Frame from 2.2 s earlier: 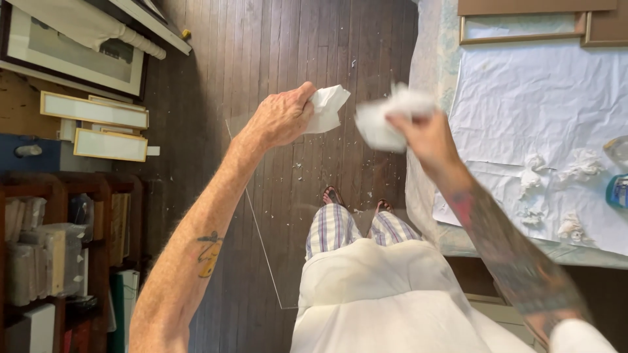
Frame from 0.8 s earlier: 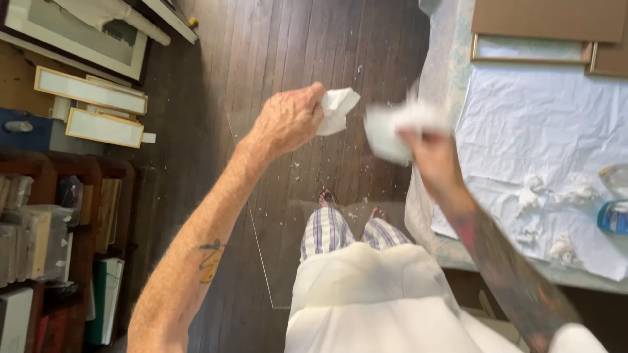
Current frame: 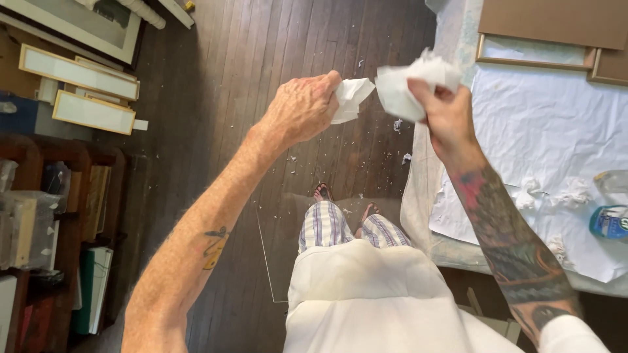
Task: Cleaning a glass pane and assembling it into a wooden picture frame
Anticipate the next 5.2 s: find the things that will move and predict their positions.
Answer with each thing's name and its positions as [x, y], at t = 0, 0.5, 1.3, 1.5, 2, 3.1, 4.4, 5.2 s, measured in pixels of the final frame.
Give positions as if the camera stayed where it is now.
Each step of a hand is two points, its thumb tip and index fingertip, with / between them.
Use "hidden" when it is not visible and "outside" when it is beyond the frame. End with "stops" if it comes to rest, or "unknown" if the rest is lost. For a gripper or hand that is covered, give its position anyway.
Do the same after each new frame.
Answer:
folded white paper towel: [350, 99] [351, 98] [349, 100] [348, 102] [339, 101] [348, 104] [336, 104] [328, 105]
crumpled white paper towel: [412, 86] [416, 62] [401, 88] [389, 87] [486, 68] [412, 97] [404, 209] [406, 233]
left hand: [329, 95]/[333, 99] [331, 91]/[329, 98] [328, 93]/[328, 99] [328, 93]/[327, 100] [320, 92]/[319, 98] [329, 94]/[330, 102] [317, 96]/[319, 103] [313, 94]/[313, 100]
right hand: [406, 80]/[418, 75] [415, 58]/[419, 51] [399, 96]/[403, 102] [383, 95]/[394, 102] [482, 74]/[483, 85] [409, 88]/[409, 93] [401, 221]/[407, 212] [405, 245]/[405, 233]

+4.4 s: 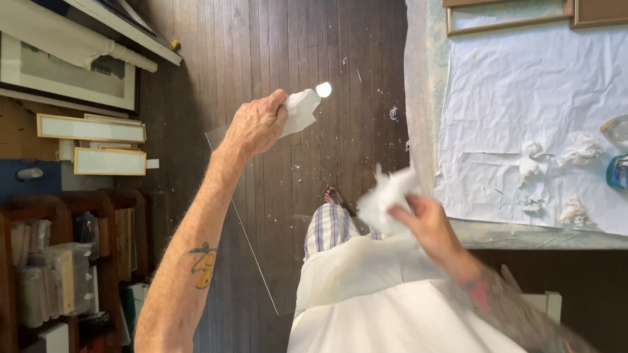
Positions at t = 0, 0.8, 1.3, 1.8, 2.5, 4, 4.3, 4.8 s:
folded white paper towel: [300, 110] [296, 112] [283, 116] [276, 120] [279, 124] [279, 118] stops
crumpled white paper towel: [387, 199] [396, 222] [385, 205] [357, 141] [359, 153] [431, 205] [418, 196] [419, 188]
left hand: [279, 107]/[283, 113] [279, 105]/[281, 110] [269, 109]/[272, 111] [261, 115]/[266, 116] [265, 117]/[269, 118] [263, 109]/[265, 113] stops
right hand: [383, 212]/[393, 202] [396, 234]/[395, 223] [382, 222]/[385, 210] [344, 150]/[351, 141] [353, 159]/[355, 149] [447, 196]/[430, 192] [440, 199]/[428, 194] [418, 186]/[422, 184]

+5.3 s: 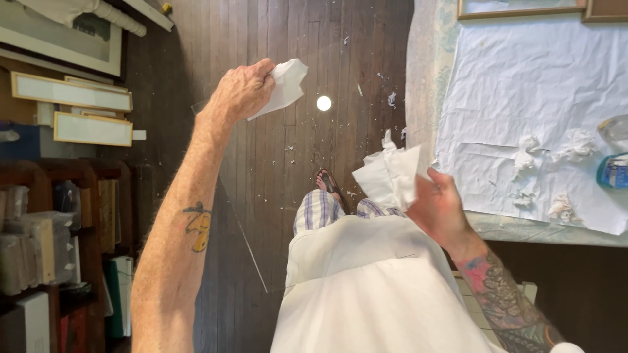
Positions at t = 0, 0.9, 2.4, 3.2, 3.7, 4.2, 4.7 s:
clear glass pane: [299, 165] [308, 168] [312, 165] [315, 165] [311, 167] [308, 171] [307, 173]
folded white paper towel: [285, 86] [302, 82] [309, 77] [312, 77] [306, 81] [296, 88] [290, 91]
crumpled white paper towel: [391, 176] [367, 117] [392, 214] [382, 152] [393, 221] [365, 128] [365, 135]
left hand: [265, 77]/[270, 81] [285, 73]/[287, 75] [289, 69]/[289, 75] [292, 68]/[296, 77] [287, 70]/[291, 78] [284, 77]/[284, 81] [279, 84]/[282, 84]
right hand: [428, 169]/[383, 165] [372, 128]/[370, 121] [396, 223]/[389, 214] [381, 152]/[387, 169] [381, 228]/[382, 226] [362, 141]/[370, 136] [360, 141]/[367, 146]

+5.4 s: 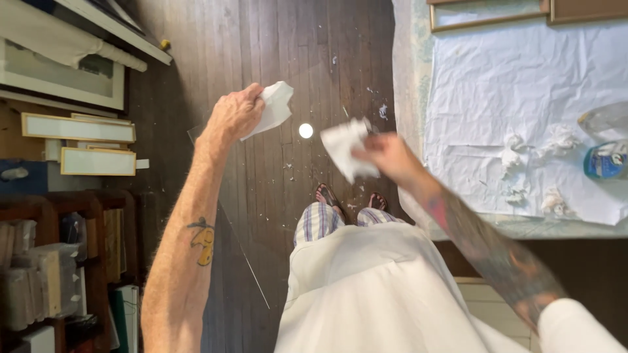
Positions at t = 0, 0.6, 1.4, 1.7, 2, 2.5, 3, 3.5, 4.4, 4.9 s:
clear glass pane: [299, 186] [294, 176] [299, 174] [301, 175] [303, 177] [302, 179] [304, 181] [305, 182] [301, 178] [290, 164]
folded white paper towel: [273, 107] [282, 89] [289, 85] [294, 86] [294, 88] [297, 90] [296, 89] [295, 92] [270, 102] [218, 95]
crumpled white paper towel: [348, 149] [370, 187] [325, 51] [332, 157] [325, 124] [330, 123] [359, 76] [351, 74] [376, 226] [380, 199]
left hand: [262, 102]/[264, 102] [259, 86]/[265, 91] [267, 80]/[267, 88] [272, 79]/[274, 88] [271, 82]/[276, 92] [275, 83]/[279, 95] [274, 84]/[278, 97] [276, 86]/[276, 95] [256, 89]/[256, 98] [217, 80]/[221, 87]
right hand: [340, 154]/[351, 158] [369, 197]/[380, 204] [338, 69]/[328, 52] [353, 166]/[341, 174] [347, 109]/[338, 108] [340, 127]/[338, 128] [381, 72]/[364, 63] [373, 78]/[359, 67] [392, 219]/[381, 208] [391, 197]/[389, 185]

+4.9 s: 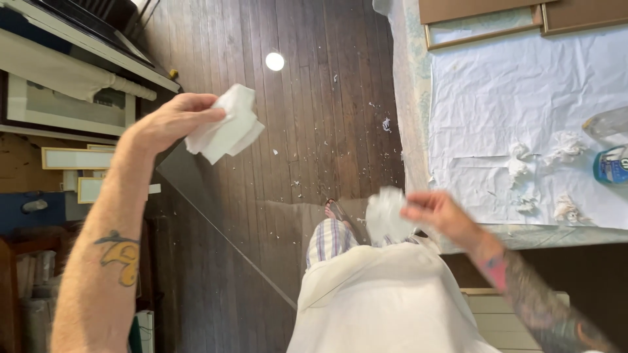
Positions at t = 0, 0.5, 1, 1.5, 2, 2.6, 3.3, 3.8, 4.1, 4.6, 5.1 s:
clear glass pane: [299, 186] [318, 207] [324, 222] [325, 226] [311, 237] [316, 233] [303, 241] [315, 234] [324, 234] stops
folded white paper towel: [228, 126] [241, 218] [238, 263] [243, 263] [236, 277] [215, 271] [281, 164] [304, 173] [301, 174] [303, 175] [310, 176]
crumpled white paper towel: [390, 216] [396, 144] [428, 145] [400, 173] [400, 184] [399, 188] [399, 196] [399, 197] [400, 215] [377, 156] [399, 201]
left hand: [227, 112]/[230, 117] [227, 213]/[239, 206] [220, 265]/[229, 251] [226, 264]/[233, 252] [218, 281]/[232, 268] [193, 277]/[206, 263] [269, 157]/[277, 162] [299, 159]/[302, 164] [292, 164]/[294, 171] [293, 166]/[298, 170] [302, 165]/[308, 168]
right hand: [401, 213]/[398, 201] [394, 132]/[387, 137] [446, 140]/[439, 134] [423, 166]/[406, 167] [412, 177]/[400, 179] [404, 191]/[401, 192] [404, 200]/[401, 195] [403, 198]/[400, 196] [399, 218]/[404, 221] [371, 150]/[379, 162] [391, 200]/[401, 214]

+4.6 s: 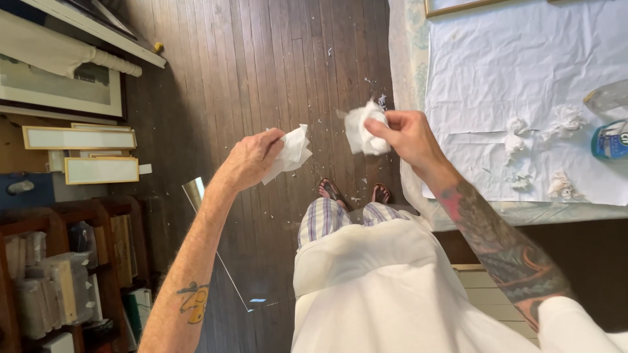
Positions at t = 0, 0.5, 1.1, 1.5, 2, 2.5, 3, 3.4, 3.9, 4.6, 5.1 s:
clear glass pane: [306, 211] [311, 211] [311, 211] [309, 211] [309, 213] [310, 212] [307, 215] [310, 220] [312, 218] [305, 222] [304, 223]
crumpled white paper towel: [366, 129] [389, 178] [399, 196] [385, 173] [370, 124] [403, 204] [391, 185] [479, 234] [400, 187] [385, 182] [386, 185]
left hand: [279, 143]/[285, 147] [288, 141]/[296, 145] [290, 141]/[297, 140] [284, 142]/[293, 140] [286, 144]/[294, 142] [289, 142]/[298, 140] [285, 146]/[292, 145] [281, 145]/[287, 148] [286, 146]/[291, 142] [280, 151]/[288, 149] [283, 154]/[292, 149]
right hand: [360, 123]/[369, 137] [381, 176]/[391, 191] [398, 198]/[410, 212] [389, 173]/[398, 188] [361, 117]/[372, 138] [400, 203]/[413, 220] [389, 183]/[410, 203] [484, 235]/[477, 229] [415, 181]/[398, 184] [385, 182]/[388, 175] [383, 185]/[388, 182]

